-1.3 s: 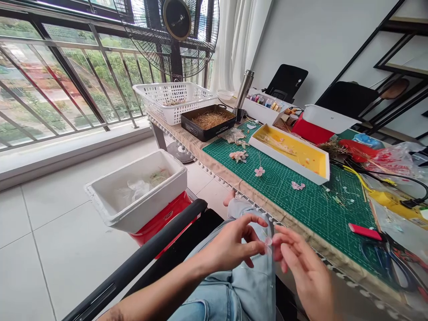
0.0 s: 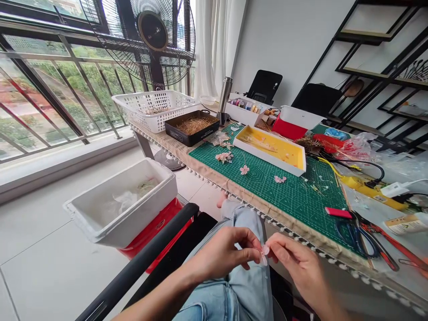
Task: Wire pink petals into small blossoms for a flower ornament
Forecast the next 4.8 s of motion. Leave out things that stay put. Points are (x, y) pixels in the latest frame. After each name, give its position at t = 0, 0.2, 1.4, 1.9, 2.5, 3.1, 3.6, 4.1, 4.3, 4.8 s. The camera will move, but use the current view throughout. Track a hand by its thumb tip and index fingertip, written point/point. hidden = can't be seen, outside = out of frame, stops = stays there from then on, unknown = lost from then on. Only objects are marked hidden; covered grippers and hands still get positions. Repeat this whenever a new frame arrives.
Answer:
pink petal blossom on thin wire: (264, 254) (265, 254) (267, 265) (261, 265) (256, 261) (253, 255) (257, 251) (263, 260) (263, 261) (262, 272)
left hand: (268, 257)/(263, 258) (266, 257)/(264, 258) (272, 262)/(264, 270) (256, 265)/(258, 272) (251, 263)/(252, 268) (255, 250)/(251, 256) (263, 251)/(254, 257) (270, 258)/(259, 265) (269, 259)/(258, 267) (269, 274)/(260, 281)
right hand: (271, 243)/(267, 256) (264, 234)/(271, 255) (280, 236)/(288, 265) (263, 247)/(280, 259) (257, 247)/(271, 258) (258, 245)/(253, 250) (258, 250)/(257, 259) (266, 260)/(260, 256) (269, 252)/(260, 250) (258, 250)/(258, 260)

